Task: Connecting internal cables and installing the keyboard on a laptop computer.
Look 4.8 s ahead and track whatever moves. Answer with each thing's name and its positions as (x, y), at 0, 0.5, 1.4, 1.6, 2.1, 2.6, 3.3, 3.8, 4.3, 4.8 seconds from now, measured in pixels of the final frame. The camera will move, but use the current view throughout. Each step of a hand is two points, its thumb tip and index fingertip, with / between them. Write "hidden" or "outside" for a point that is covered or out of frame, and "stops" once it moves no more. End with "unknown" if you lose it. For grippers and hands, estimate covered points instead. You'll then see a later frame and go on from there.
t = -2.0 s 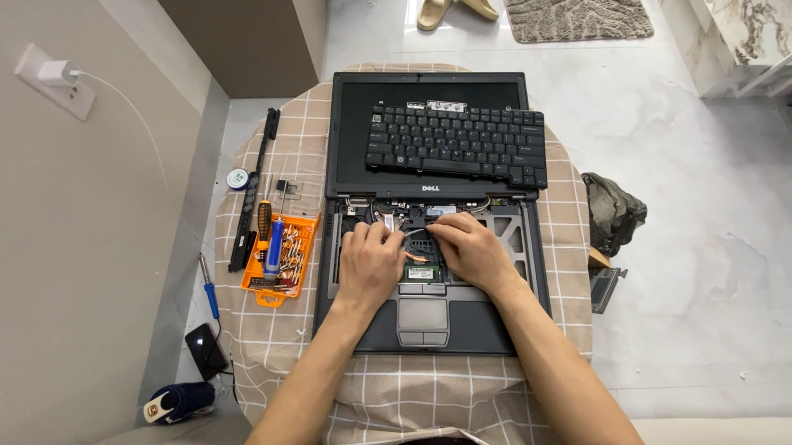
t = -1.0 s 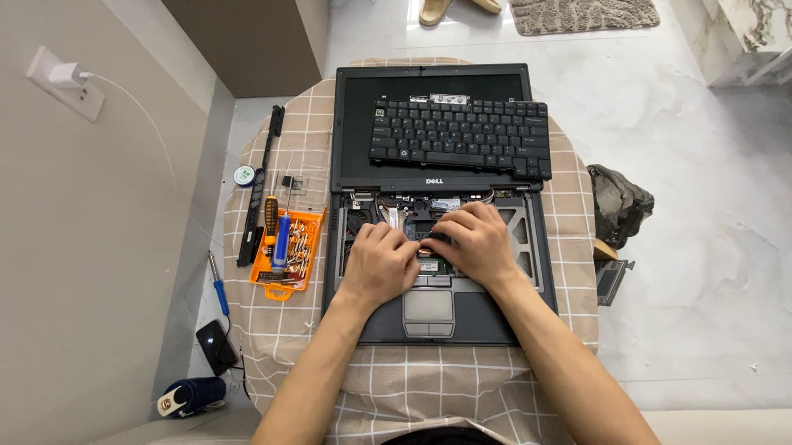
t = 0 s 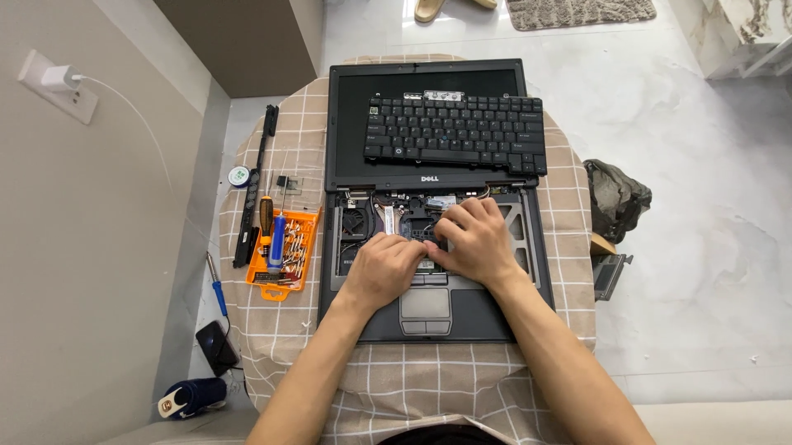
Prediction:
thin laptop antenna wires: (428, 237) (436, 245) (433, 227) (429, 226) (430, 225) (435, 234) (435, 250) (441, 251) stops
left hand: (421, 248)/(423, 251) (429, 254)/(431, 259) (426, 216)/(427, 214) (425, 218)/(424, 214) (424, 214)/(428, 212) (426, 224)/(430, 222) (418, 251)/(421, 247) (420, 254)/(424, 250) (423, 256)/(425, 249) (432, 249)/(427, 247)
right hand: (431, 238)/(443, 238) (444, 222)/(460, 232) (448, 240)/(444, 229) (441, 244)/(437, 232) (434, 234)/(435, 222) (439, 252)/(443, 248) (445, 262)/(447, 259) (454, 255)/(454, 251) stops

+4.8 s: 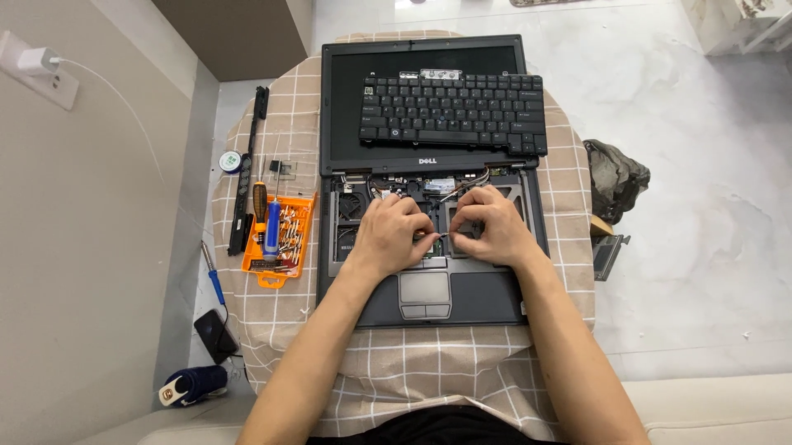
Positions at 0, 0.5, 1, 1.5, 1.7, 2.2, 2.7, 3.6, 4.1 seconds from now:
thin laptop antenna wires: (444, 234) (446, 235) (448, 234) (448, 223) (446, 220) (446, 212) (446, 212) (440, 237) (444, 206)
left hand: (431, 235)/(425, 232) (433, 235)/(427, 227) (434, 231)/(436, 241) (432, 233)/(435, 237) (434, 232)/(436, 234) (431, 233)/(437, 243) (427, 242)/(435, 244) (430, 262)/(433, 255) (421, 259)/(415, 260)
right hand: (452, 238)/(457, 232) (453, 236)/(460, 232) (450, 235)/(460, 233) (455, 228)/(453, 215) (451, 224)/(453, 210) (454, 214)/(458, 202) (456, 210)/(459, 200) (456, 250)/(444, 242) (467, 226)/(457, 219)

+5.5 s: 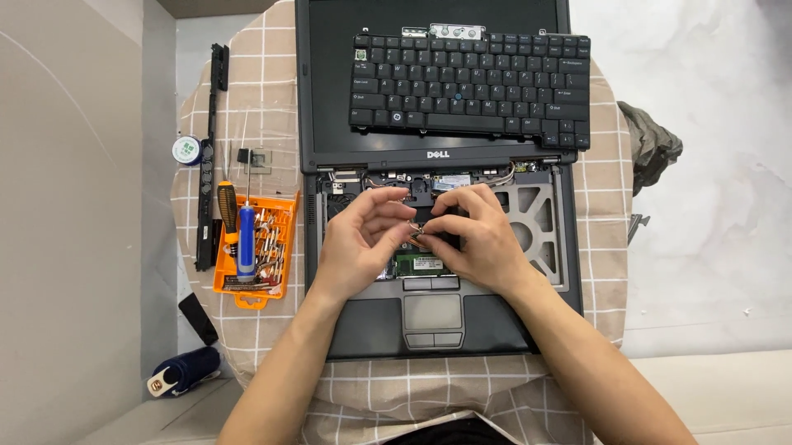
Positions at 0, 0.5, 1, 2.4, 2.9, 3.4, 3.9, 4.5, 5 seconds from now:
left hand: (405, 227)/(406, 192) (403, 222)/(401, 193) (412, 235)/(408, 206) (410, 229)/(408, 221) (413, 237)/(413, 232) (408, 232)/(411, 229) (405, 236)/(420, 235) (416, 236)/(416, 241) (413, 232)/(413, 237)

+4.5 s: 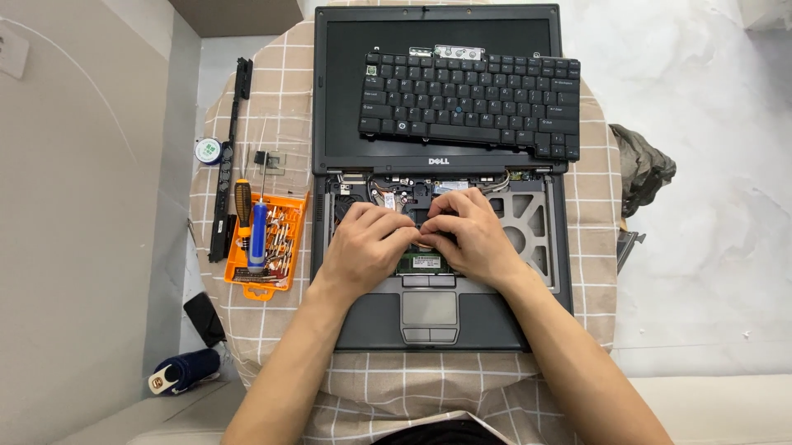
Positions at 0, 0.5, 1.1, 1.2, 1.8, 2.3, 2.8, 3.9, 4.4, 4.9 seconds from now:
thin laptop antenna wires: (420, 232) (420, 232) (419, 236) (421, 236) (453, 212) (425, 238) (420, 220) (493, 133) (478, 140) (477, 152)
left hand: (417, 228)/(418, 233) (415, 224)/(415, 230) (419, 235)/(417, 231) (421, 238)/(419, 234) (411, 239)/(407, 238) (412, 241)/(416, 238) (404, 230)/(404, 226) (491, 140)/(495, 98) (466, 140)/(466, 131) (463, 154)/(467, 139)
right hand: (425, 236)/(429, 236) (424, 236)/(428, 236) (425, 240)/(428, 237) (428, 239)/(429, 236) (461, 225)/(462, 222) (434, 243)/(435, 227) (434, 237)/(432, 232) (496, 151)/(486, 152) (484, 166)/(487, 150) (480, 169)/(490, 154)

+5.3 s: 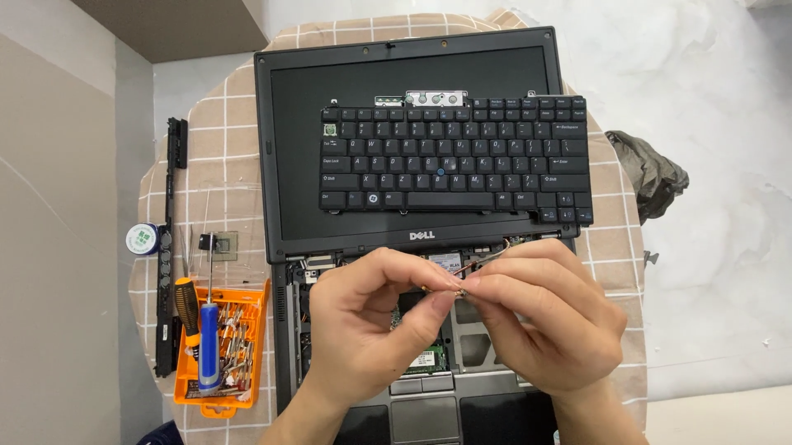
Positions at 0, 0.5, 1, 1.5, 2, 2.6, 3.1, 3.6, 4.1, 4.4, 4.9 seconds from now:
thin laptop antenna wires: (455, 292) (457, 294) (463, 306) (467, 303) (475, 310) (472, 325) (459, 319) (439, 299) (417, 285) (445, 313) (401, 317)
left hand: (446, 306)/(445, 291) (443, 305)/(438, 290) (469, 332)/(440, 322) (465, 322)/(435, 302) (469, 320)/(433, 319) (454, 337)/(430, 346) (454, 331)/(422, 320) (455, 315)/(409, 281) (415, 299)/(422, 309) (429, 319)/(440, 329) (390, 311)/(401, 310)
right hand: (467, 290)/(471, 289) (462, 299)/(467, 289) (465, 300)/(474, 295) (469, 305)/(477, 297) (476, 321)/(477, 312) (483, 337)/(477, 333) (468, 324)/(465, 322) (453, 307)/(450, 311) (439, 279)/(437, 288) (443, 293)/(435, 307) (430, 312)/(425, 326)

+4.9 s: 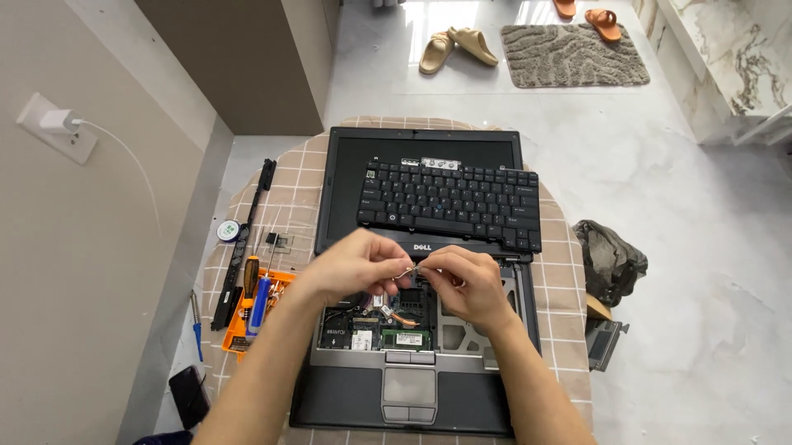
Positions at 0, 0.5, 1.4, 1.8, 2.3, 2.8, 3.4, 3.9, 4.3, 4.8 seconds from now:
left hand: (403, 268)/(409, 273) (422, 273)/(426, 263) (416, 272)/(420, 270) (396, 239)/(395, 238) (402, 253)/(428, 238) (403, 255)/(423, 247) (404, 285)/(420, 287) (404, 273)/(412, 258) (403, 266)/(403, 261) (388, 256)/(387, 263)

